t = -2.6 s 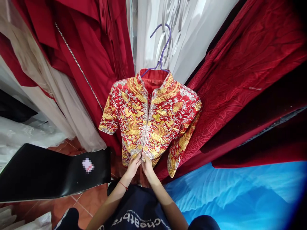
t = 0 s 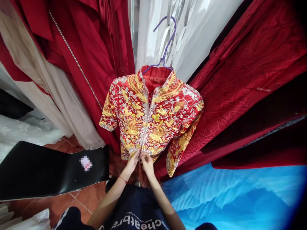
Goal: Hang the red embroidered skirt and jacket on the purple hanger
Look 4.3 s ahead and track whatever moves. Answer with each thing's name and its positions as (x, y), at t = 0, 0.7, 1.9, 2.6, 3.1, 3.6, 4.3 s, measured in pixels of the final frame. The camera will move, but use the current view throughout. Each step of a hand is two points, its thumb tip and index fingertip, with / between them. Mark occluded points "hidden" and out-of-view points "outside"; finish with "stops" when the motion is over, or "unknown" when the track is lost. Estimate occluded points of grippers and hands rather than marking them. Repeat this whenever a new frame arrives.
right hand: (141, 156)/(140, 156) (141, 154)/(140, 156) (144, 135)/(143, 136) (148, 109)/(147, 112) (151, 91)/(150, 96) (175, 98)/(175, 102) (192, 109)/(189, 107)

